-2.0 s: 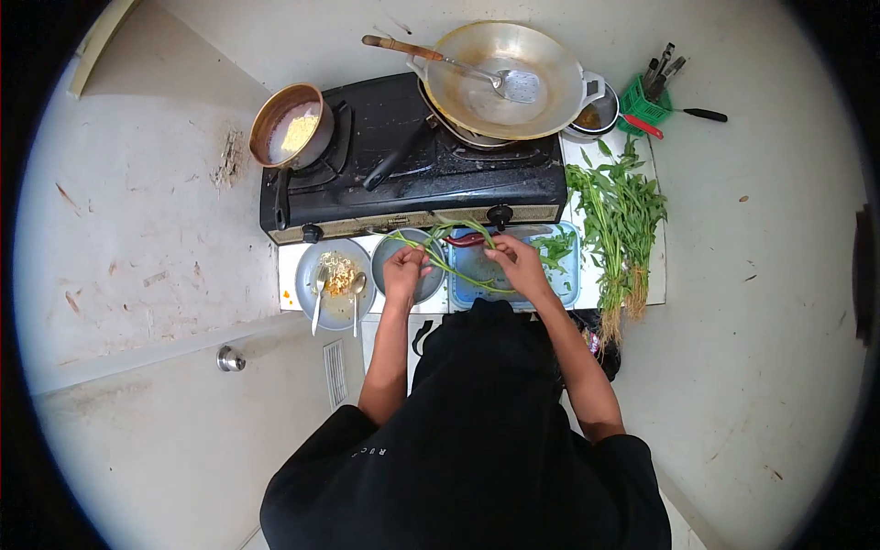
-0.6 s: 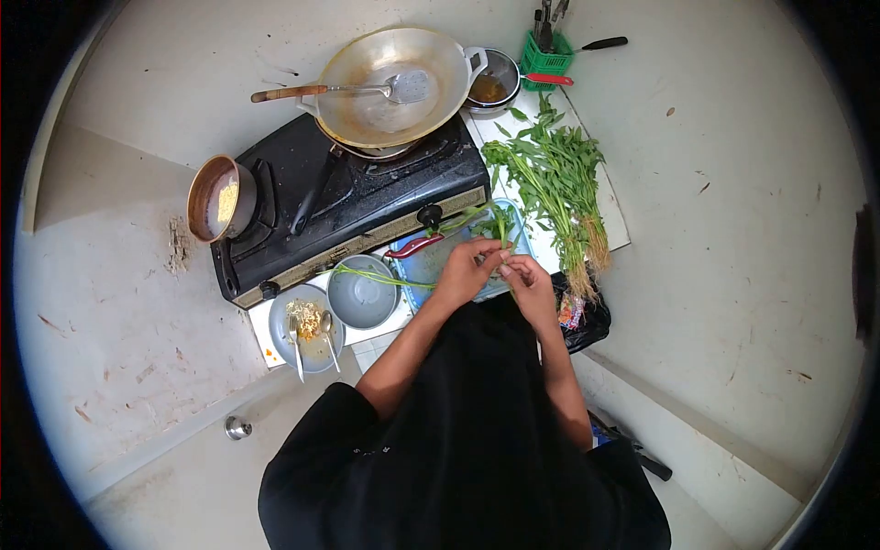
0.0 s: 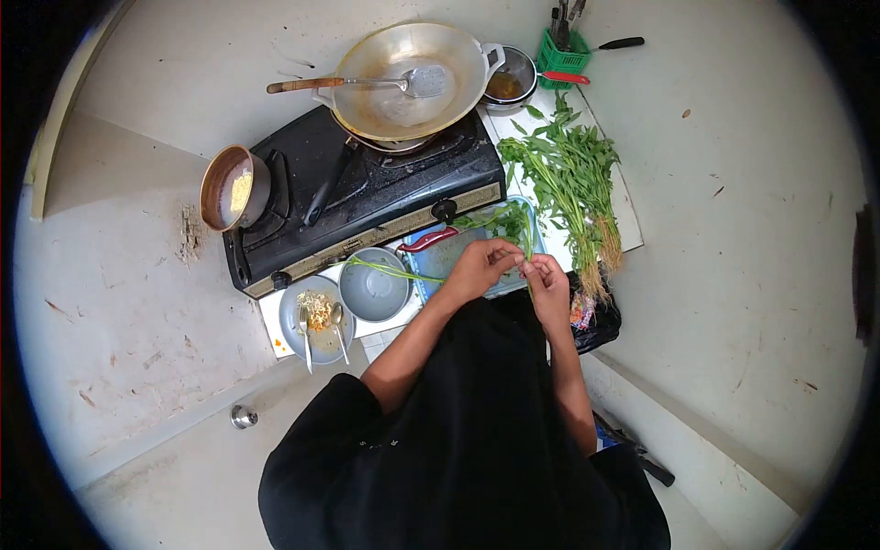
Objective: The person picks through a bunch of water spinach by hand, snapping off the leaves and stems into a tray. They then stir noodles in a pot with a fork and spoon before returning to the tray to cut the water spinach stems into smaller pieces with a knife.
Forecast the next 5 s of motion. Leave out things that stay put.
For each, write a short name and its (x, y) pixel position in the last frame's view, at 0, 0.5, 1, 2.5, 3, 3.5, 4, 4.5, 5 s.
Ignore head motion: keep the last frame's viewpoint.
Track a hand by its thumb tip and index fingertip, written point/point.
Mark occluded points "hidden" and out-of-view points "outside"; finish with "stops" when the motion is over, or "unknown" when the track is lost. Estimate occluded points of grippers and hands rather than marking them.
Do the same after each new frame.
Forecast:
leafy water spinach stalk: (527, 241) (531, 238) (534, 244) (549, 247) (537, 251) stops
left hand: (519, 257)/(518, 253) (535, 249)/(531, 246) (528, 245)/(524, 250) (532, 249)/(531, 249) (529, 260)/(524, 259) (528, 240)/(521, 236) (531, 252)/(526, 251) (511, 219)/(510, 221) (543, 240)/(536, 245)

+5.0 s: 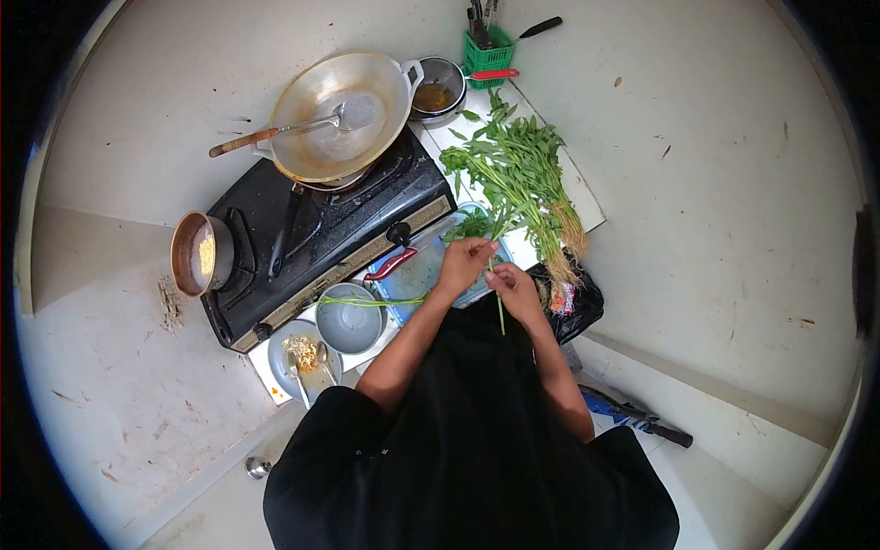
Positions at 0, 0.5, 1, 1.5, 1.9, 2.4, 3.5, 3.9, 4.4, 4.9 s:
leafy water spinach stalk: (491, 258) (491, 254) (495, 253) (496, 255) (499, 253) (497, 256) (501, 249) (512, 251) (502, 256) (502, 257)
left hand: (497, 242)/(492, 248) (490, 242)/(486, 252) (485, 238)/(489, 251) (493, 251)/(494, 256) (472, 229)/(473, 236) (499, 238)/(506, 239) (493, 241)/(492, 246) (466, 226)/(467, 228) (495, 236)/(497, 245) (494, 240)/(490, 250)
right hand: (487, 273)/(489, 271) (493, 263)/(490, 262) (498, 257)/(492, 257) (499, 259)/(495, 260) (500, 265)/(496, 266) (499, 267)/(495, 267) (506, 257)/(501, 261) (517, 258)/(507, 264) (510, 263)/(499, 270) (503, 260)/(498, 265)

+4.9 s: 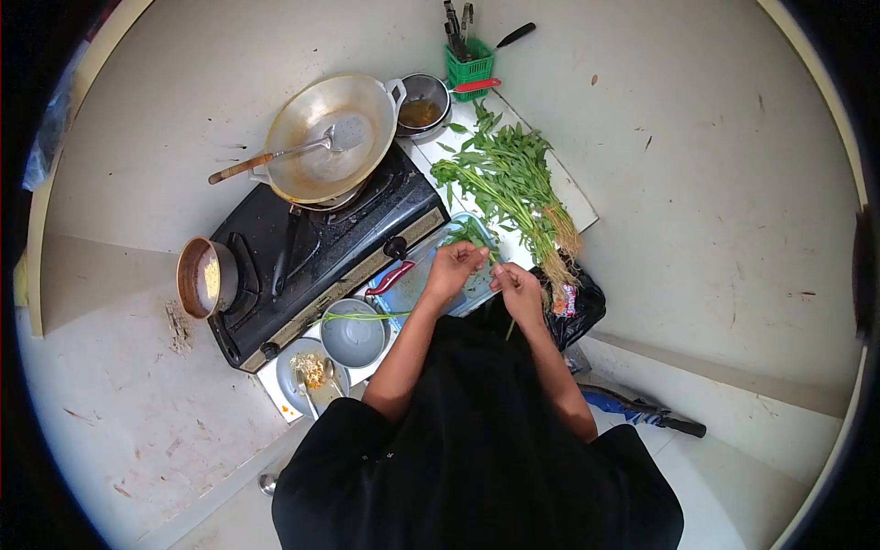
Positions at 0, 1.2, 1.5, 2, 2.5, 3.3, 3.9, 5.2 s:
left hand: (486, 247)/(484, 257) (486, 246)/(486, 263) (489, 252)/(484, 239) (489, 250)/(479, 233) (461, 233)/(456, 223) (493, 248)/(483, 261) (467, 231)/(462, 238) (450, 218)/(452, 223)
right hand: (497, 265)/(492, 271) (493, 275)/(486, 270) (489, 277)/(485, 277) (496, 272)/(493, 273) (502, 277)/(499, 276) (495, 264)/(492, 266) (501, 273)/(500, 276) (503, 285)/(505, 290)

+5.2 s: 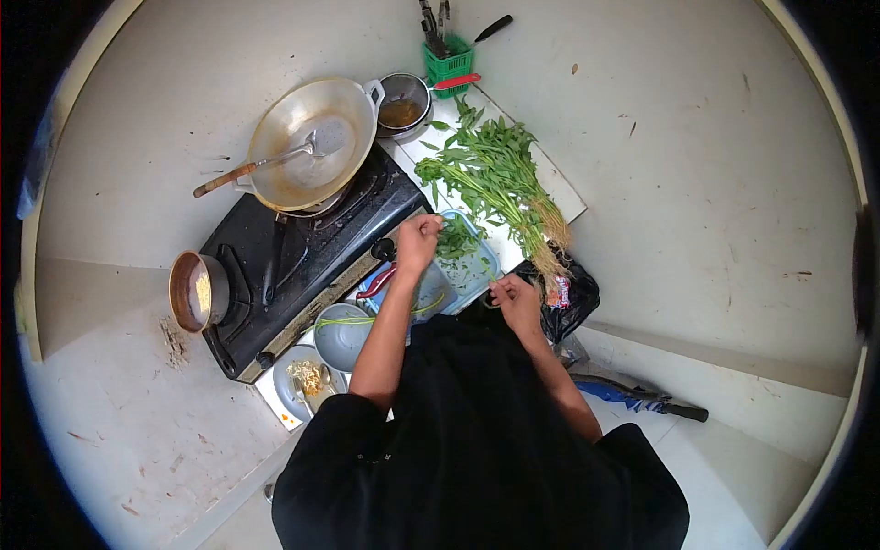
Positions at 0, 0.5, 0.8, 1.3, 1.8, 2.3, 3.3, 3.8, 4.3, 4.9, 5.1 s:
leafy water spinach stalk: (492, 272) (494, 265) (493, 265) (494, 267) (494, 271) (472, 267) (384, 297) (374, 293) stops
left hand: (435, 216)/(438, 221) (449, 224)/(451, 209) (472, 245)/(474, 227) (468, 246)/(469, 241) (445, 217)/(445, 214) (474, 264)/(473, 268) (333, 322)/(316, 328) (331, 407)/(330, 403) (313, 426)/(294, 431) (322, 416)/(307, 419) (326, 419)/(310, 420)
right hand: (493, 281)/(495, 286) (500, 270)/(495, 275) (497, 269)/(491, 277) (498, 270)/(492, 278) (495, 278)/(487, 289) (472, 276)/(466, 279) (420, 290)/(408, 279) (396, 370)/(386, 359) (354, 422)/(330, 406) (347, 422)/(321, 406) (344, 422)/(331, 412)

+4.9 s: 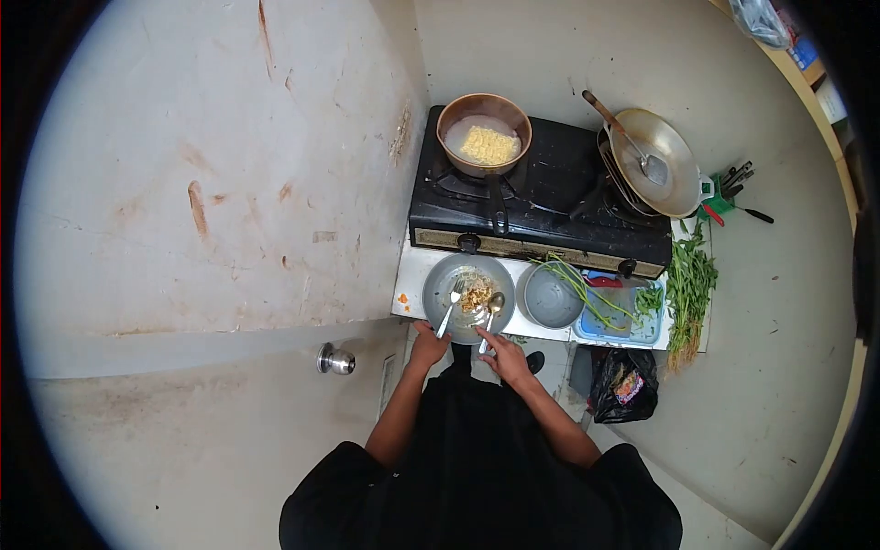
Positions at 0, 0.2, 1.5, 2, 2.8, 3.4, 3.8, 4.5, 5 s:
metal fork: (448, 311) (450, 309) (433, 268) (445, 124) (448, 128) (488, 138) (484, 143) (459, 130) (449, 118)
metal spoon: (491, 318) (492, 317) (589, 268) (521, 128) (515, 136) (530, 127) (522, 128) (512, 138) (503, 122)
left hand: (447, 331)/(426, 320) (449, 336)/(430, 324) (414, 280)/(418, 272) (431, 120)/(431, 121) (436, 120)/(436, 122) (476, 130)/(478, 129) (485, 138)/(486, 138) (450, 120)/(450, 127) (430, 107)/(428, 113)
right hand: (482, 356)/(479, 325) (480, 354)/(478, 336) (584, 263)/(582, 264) (530, 111)/(535, 113) (519, 121)/(523, 123) (537, 109)/(541, 113) (535, 113)/(539, 117) (521, 121)/(525, 124) (521, 105)/(522, 113)

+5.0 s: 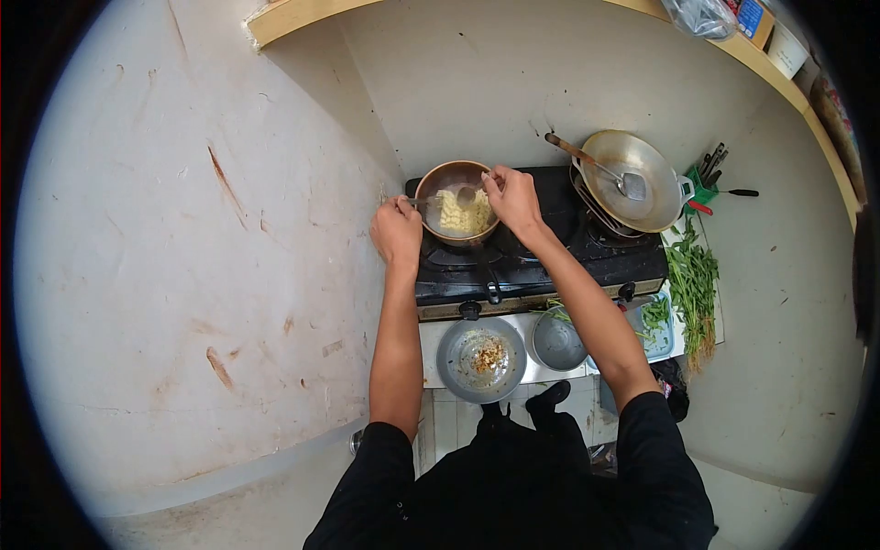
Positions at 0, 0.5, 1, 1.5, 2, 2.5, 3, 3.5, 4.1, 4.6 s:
metal fork: (422, 201) (443, 208) (435, 209) (430, 209) (447, 203) (441, 217) (442, 208) (450, 219) (430, 210) (425, 203)
metal spoon: (474, 190) (492, 201) (487, 201) (491, 196) (490, 203) (496, 200) (496, 199) (491, 201) (494, 196) (496, 196)
left hand: (402, 196)/(402, 200) (436, 198)/(435, 205) (425, 196)/(424, 203) (421, 194)/(417, 196) (433, 194)/(430, 196) (430, 204)/(425, 206) (433, 202)/(431, 205) (432, 205)/(431, 208) (417, 202)/(416, 205) (415, 206)/(415, 205)
right hand: (486, 173)/(490, 180) (495, 191)/(498, 191) (491, 193)/(494, 193) (493, 186)/(497, 186) (498, 187)/(501, 189) (496, 194)/(501, 196) (497, 193)/(501, 194) (493, 197)/(497, 197) (495, 194)/(499, 194) (508, 189)/(510, 191)

